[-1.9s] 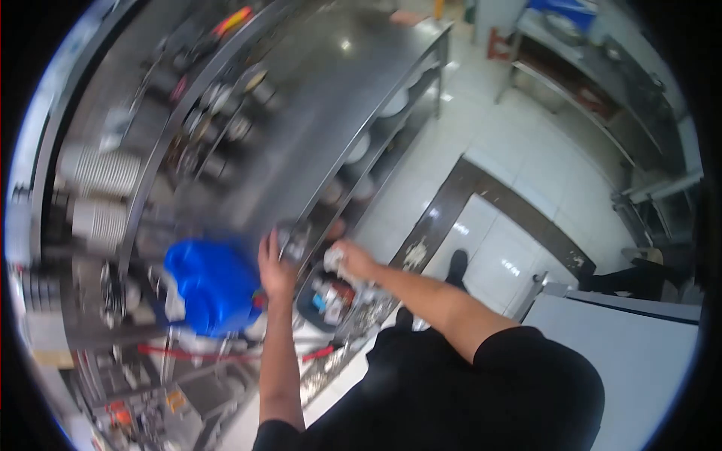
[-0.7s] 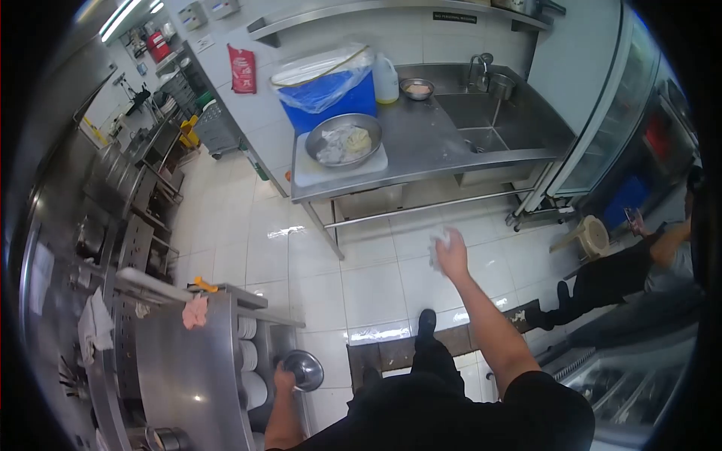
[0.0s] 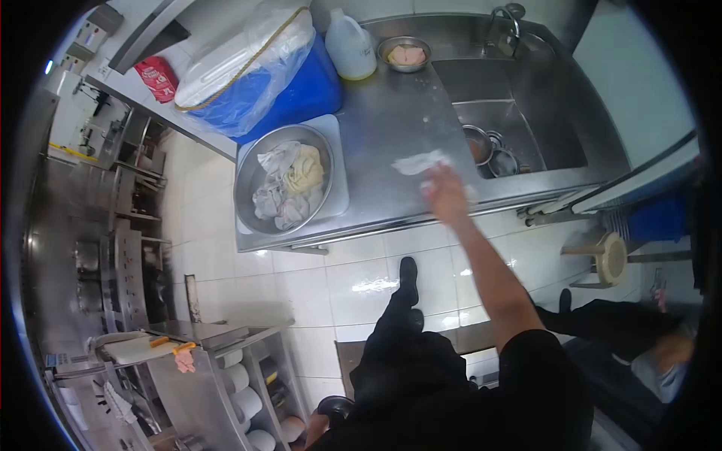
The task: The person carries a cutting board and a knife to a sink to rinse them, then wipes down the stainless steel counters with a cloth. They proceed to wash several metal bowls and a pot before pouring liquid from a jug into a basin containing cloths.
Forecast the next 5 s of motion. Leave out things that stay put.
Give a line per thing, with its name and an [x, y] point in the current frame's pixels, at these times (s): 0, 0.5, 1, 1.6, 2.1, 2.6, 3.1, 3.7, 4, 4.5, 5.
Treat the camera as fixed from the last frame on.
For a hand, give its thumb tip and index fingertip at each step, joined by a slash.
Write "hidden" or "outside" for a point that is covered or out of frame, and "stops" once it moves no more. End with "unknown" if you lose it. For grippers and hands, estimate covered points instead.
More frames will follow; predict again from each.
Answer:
white wiping cloth: [424, 166] [448, 136] [393, 102] [411, 132] [477, 118] [357, 208] [537, 169] [582, 121] [570, 111] [558, 94] [557, 86]
empty steel bowl: [335, 413] [345, 347] [361, 342] [359, 300] [369, 299] [367, 328] [376, 283] [401, 185] [404, 183] [411, 172] [411, 172]
left hand: [324, 415]/[325, 407] [328, 350]/[327, 338] [347, 340]/[342, 333] [347, 310]/[346, 303] [357, 309]/[360, 305] [356, 339]/[360, 334] [361, 294]/[365, 290] [392, 190]/[385, 191] [386, 184]/[368, 183] [499, 65]/[494, 57] [533, 50]/[526, 48]
right hand: [428, 188]/[431, 170] [449, 143]/[446, 127] [397, 123]/[399, 109] [406, 157]/[398, 143] [473, 122]/[473, 116] [356, 227]/[348, 220] [545, 180]/[538, 170] [581, 126]/[586, 117] [564, 121]/[570, 110] [558, 98]/[561, 89] [561, 98]/[561, 87]

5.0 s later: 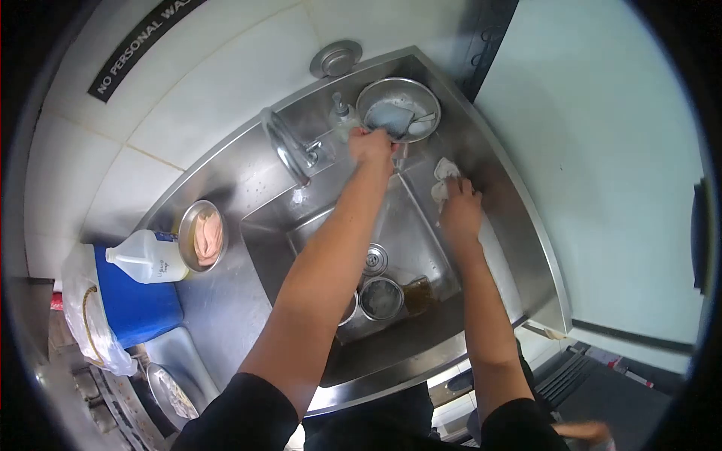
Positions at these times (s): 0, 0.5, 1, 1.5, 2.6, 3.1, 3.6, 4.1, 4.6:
white wiping cloth: [444, 180] [406, 130] [393, 108] [404, 91] [414, 125] [435, 268] [318, 243] [323, 222] [314, 224]
steel pot with sponges: [397, 112] [357, 223] [346, 273] [331, 294] [222, 306] stops
left hand: [386, 129]/[371, 130] [333, 252]/[324, 249] [319, 301]/[308, 295] [309, 321]/[300, 312] [222, 338]/[217, 333] [269, 329]/[269, 323] [308, 225]/[307, 216] [310, 205]/[320, 197] [318, 218]/[318, 214]
right hand: [451, 203]/[452, 179] [421, 148]/[411, 120] [398, 123]/[386, 108] [405, 97]/[412, 80] [421, 148]/[418, 135] [435, 282]/[438, 254] [341, 192]/[336, 160] [321, 191]/[322, 194] [308, 189]/[313, 186]

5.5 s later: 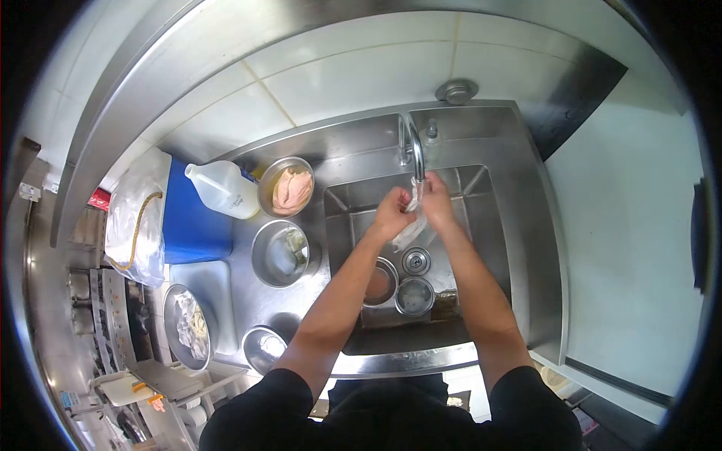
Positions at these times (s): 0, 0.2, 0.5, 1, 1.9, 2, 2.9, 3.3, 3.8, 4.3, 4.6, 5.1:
white wiping cloth: [411, 219] [402, 210] [429, 196] [422, 206] [412, 214] [411, 221] [432, 264] [469, 280] [529, 198] [496, 123] [425, 126] [427, 146]
clear soap pump bottle: [432, 140] [432, 140] [432, 140] [432, 140] [432, 140] [432, 140] [432, 140] [432, 140] [432, 140] [443, 152] [434, 260] [419, 289]
left hand: [417, 218]/[410, 198] [408, 224]/[394, 189] [422, 218]/[420, 198] [420, 211]/[425, 188] [425, 216]/[428, 211] [423, 220]/[427, 215] [432, 262]/[429, 253] [470, 258]/[471, 252] [473, 188]/[464, 163] [460, 159]/[434, 141] [450, 266]/[433, 242] [430, 298]/[415, 273]
right hand: [417, 181]/[417, 179] [410, 181]/[412, 172] [442, 184]/[444, 171] [410, 226]/[423, 191] [420, 194]/[414, 188] [418, 208]/[411, 196] [425, 266]/[426, 262] [464, 275]/[467, 276] [526, 198]/[511, 209] [496, 128]/[506, 127] [437, 138]/[436, 125] [436, 155]/[431, 144]

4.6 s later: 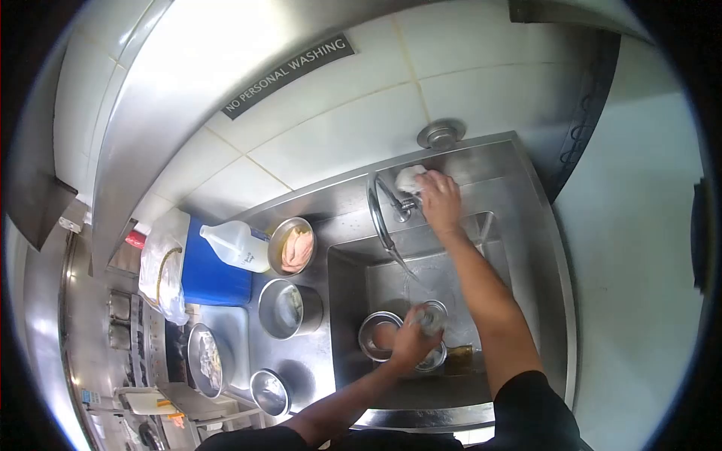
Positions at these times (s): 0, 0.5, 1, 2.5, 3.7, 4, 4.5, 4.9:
white wiping cloth: [412, 179] [421, 199] [411, 206] [445, 198] [478, 408] [479, 408] [390, 405] [384, 369]
clear soap pump bottle: [428, 321] [408, 352] [404, 356] [386, 352] [431, 189] [438, 187] stops
left hand: [442, 329]/[425, 304] [413, 363]/[401, 337] [410, 367]/[397, 352] [391, 364]/[383, 339] [449, 194]/[418, 186] [454, 197]/[417, 186] [350, 348]/[339, 332] [267, 316]/[265, 319]
right hand: [427, 191]/[423, 177] [431, 208]/[425, 197] [414, 216]/[422, 202] [448, 206]/[456, 194] [483, 415]/[492, 411] [478, 414]/[490, 410] [391, 413]/[400, 402] [385, 370]/[398, 364]

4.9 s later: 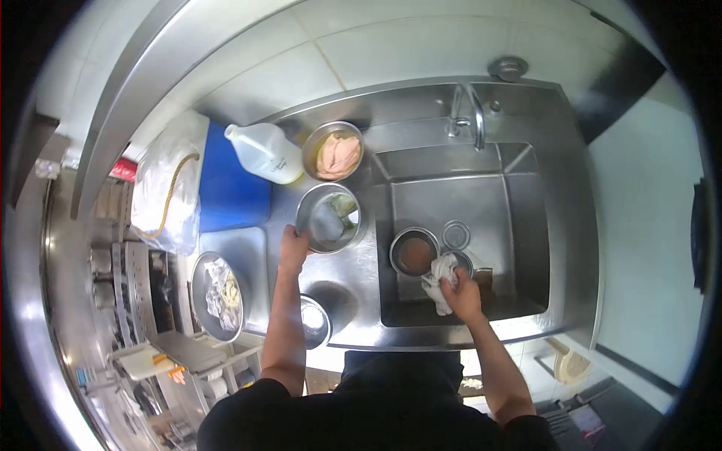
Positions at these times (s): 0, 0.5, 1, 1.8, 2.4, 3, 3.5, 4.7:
white wiping cloth: [440, 281] [442, 260] [473, 192] [553, 291] [538, 318] [497, 276] [468, 231] [332, 207]
steel pot with sponges: [331, 218] [393, 232] [485, 255] [539, 166] [536, 127] [527, 127] stops
steel bowl with pink contents: [335, 152] [335, 152] [335, 152] [335, 152] [335, 152] [335, 152] [335, 152] [285, 246]
left hand: [306, 230]/[300, 234] [358, 245]/[353, 247] [465, 242]/[454, 242] [514, 161]/[503, 160] [518, 133]/[508, 132] [526, 164]/[514, 146] [418, 173]/[417, 172] [265, 272]/[265, 266]
right hand: [443, 282]/[453, 276] [453, 273]/[465, 261] [507, 212]/[494, 203] [571, 288]/[563, 278] [553, 311]/[545, 306] [515, 261]/[506, 259] [466, 219]/[471, 210] [336, 202]/[325, 193]

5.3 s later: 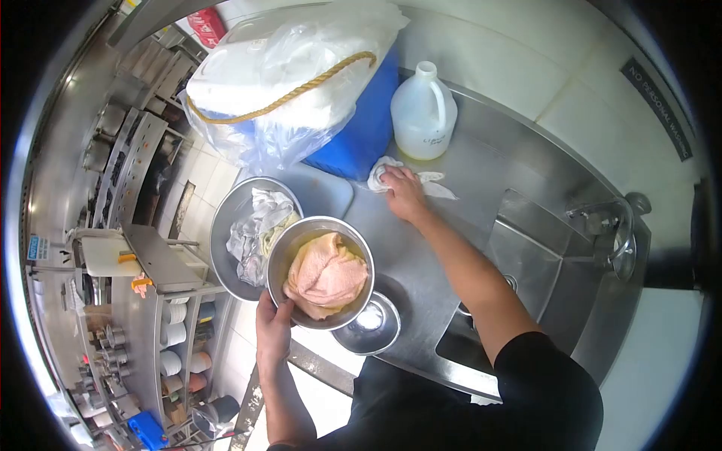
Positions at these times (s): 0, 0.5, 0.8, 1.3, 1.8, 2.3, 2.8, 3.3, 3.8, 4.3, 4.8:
white wiping cloth: [395, 176] [480, 200] [470, 261] [472, 287] [443, 293] [436, 298] stops
steel bowl with pink contents: [322, 273] [360, 243] [430, 216] [477, 173] [476, 172] [476, 172] [476, 172] [476, 172] [476, 172] [476, 172] hidden
translucent plastic jug: [423, 114] [423, 114] [423, 114] [423, 114] [423, 114] [421, 120] [377, 203] [353, 211] [335, 212] [326, 243] [403, 189]
left hand: [289, 300]/[288, 285] [327, 271]/[327, 256] [400, 236]/[399, 232] [459, 184]/[453, 183] [379, 250]/[369, 245] [262, 302]/[266, 296] [245, 285]/[247, 273] [222, 264]/[231, 262] [223, 265]/[235, 264] [244, 287]/[257, 281] [306, 314]/[300, 305]
right hand: [391, 194]/[383, 182] [483, 213]/[477, 201] [449, 276]/[442, 264] [488, 299]/[484, 282] [430, 310]/[421, 306] [427, 104]/[439, 106] [321, 157]/[344, 152] [275, 240]/[284, 227] [254, 225]/[264, 210] [270, 232]/[287, 221] [426, 176]/[418, 186]

